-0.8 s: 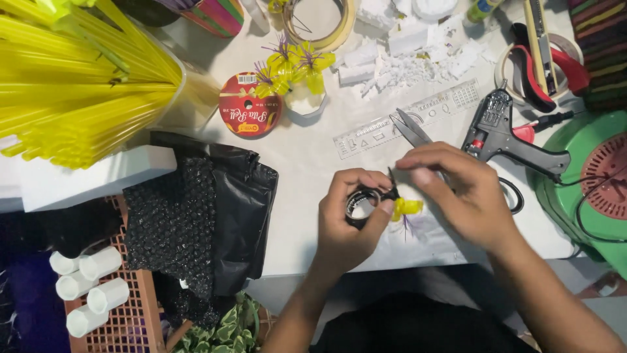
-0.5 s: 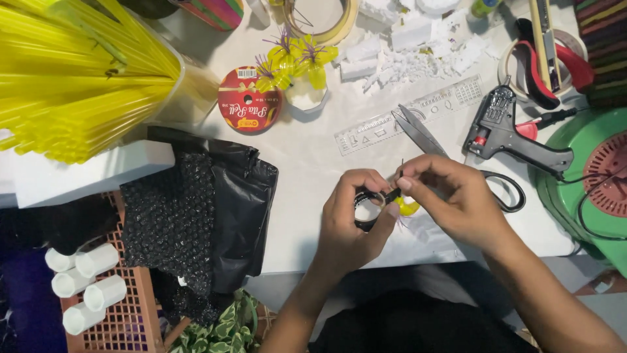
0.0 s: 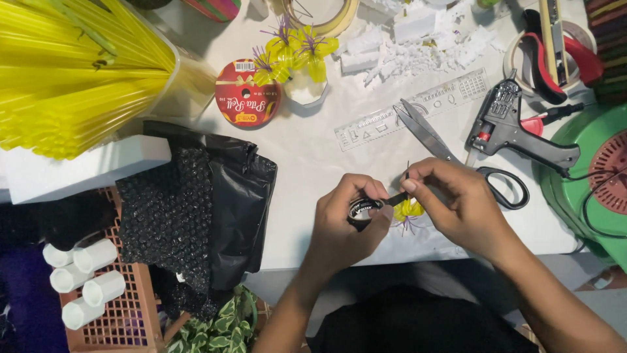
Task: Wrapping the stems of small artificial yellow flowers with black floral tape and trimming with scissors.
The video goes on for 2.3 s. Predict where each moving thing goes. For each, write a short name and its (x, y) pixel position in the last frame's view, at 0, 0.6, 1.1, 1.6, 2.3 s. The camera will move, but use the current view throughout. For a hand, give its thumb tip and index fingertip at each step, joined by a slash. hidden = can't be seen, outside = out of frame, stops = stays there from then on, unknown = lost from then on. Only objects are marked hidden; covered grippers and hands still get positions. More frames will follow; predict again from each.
black floral tape roll: (363, 211) (355, 206) (348, 208) (346, 204) (344, 205)
small yellow artificial flower with wire stem: (408, 206) (403, 207) (405, 207) (385, 193) (382, 201)
black-handled scissors: (455, 161) (455, 161) (455, 161) (455, 161) (496, 233)
left hand: (390, 203)/(375, 198) (383, 213)/(369, 191) (365, 215)/(365, 200) (357, 204)/(366, 200) (352, 207)/(379, 192)
right hand: (406, 183)/(404, 184) (403, 187)/(398, 184) (405, 186)/(403, 182) (481, 192)/(501, 172) (506, 296)/(490, 284)

